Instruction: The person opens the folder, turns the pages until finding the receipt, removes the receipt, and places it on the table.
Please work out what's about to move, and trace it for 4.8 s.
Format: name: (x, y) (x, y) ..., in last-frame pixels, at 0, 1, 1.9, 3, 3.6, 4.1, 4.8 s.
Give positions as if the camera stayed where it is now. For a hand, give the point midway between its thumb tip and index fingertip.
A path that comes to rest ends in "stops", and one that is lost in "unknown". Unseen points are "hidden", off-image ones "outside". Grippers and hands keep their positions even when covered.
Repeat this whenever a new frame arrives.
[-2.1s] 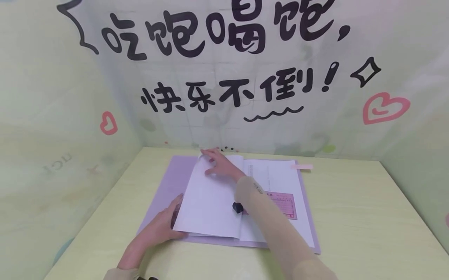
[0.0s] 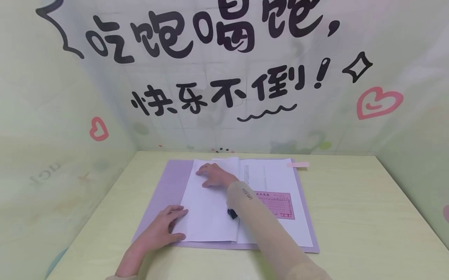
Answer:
pink receipt: (270, 204) (270, 204) (264, 202) (264, 204) (266, 200) (279, 198) (325, 195)
right hand: (194, 179) (220, 166) (280, 197) (280, 204) (282, 198) (294, 194) (339, 192)

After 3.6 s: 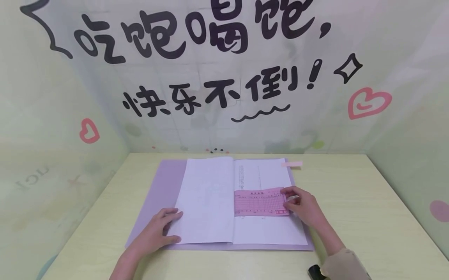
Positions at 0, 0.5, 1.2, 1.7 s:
pink receipt: (261, 202) (273, 199) (317, 194) (328, 194)
right hand: (277, 198) (288, 194) (332, 191) (341, 190)

